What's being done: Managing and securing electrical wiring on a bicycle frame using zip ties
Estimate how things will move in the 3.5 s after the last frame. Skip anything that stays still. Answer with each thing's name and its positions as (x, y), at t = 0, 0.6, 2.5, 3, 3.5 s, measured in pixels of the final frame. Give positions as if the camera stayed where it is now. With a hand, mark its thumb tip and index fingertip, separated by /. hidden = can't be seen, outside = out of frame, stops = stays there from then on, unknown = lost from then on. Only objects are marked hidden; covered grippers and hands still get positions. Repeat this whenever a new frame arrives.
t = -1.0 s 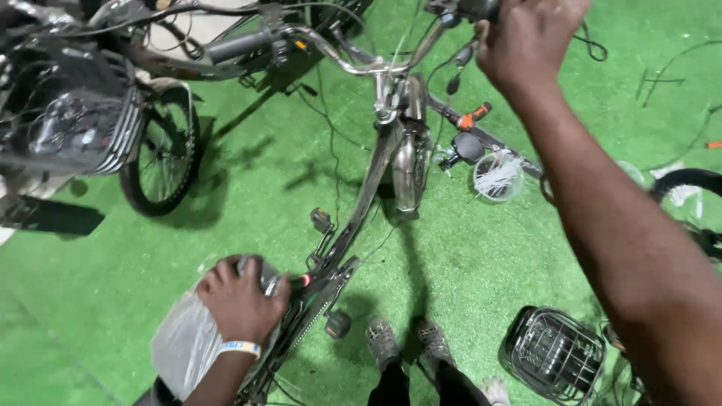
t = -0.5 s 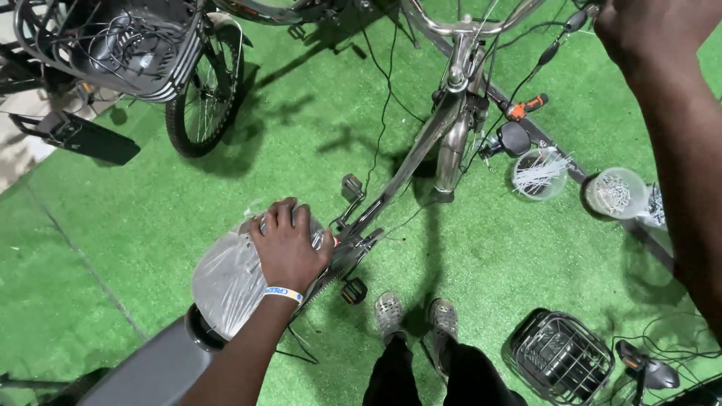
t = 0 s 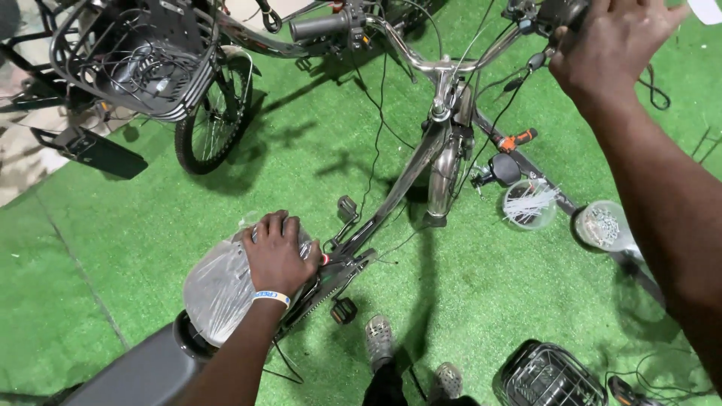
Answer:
grey bicycle with plastic-wrapped saddle: (354, 245) (366, 256) (360, 258) (366, 261) (376, 250)
right hand: (561, 31)/(602, 1) (558, 39)/(591, 14) unknown

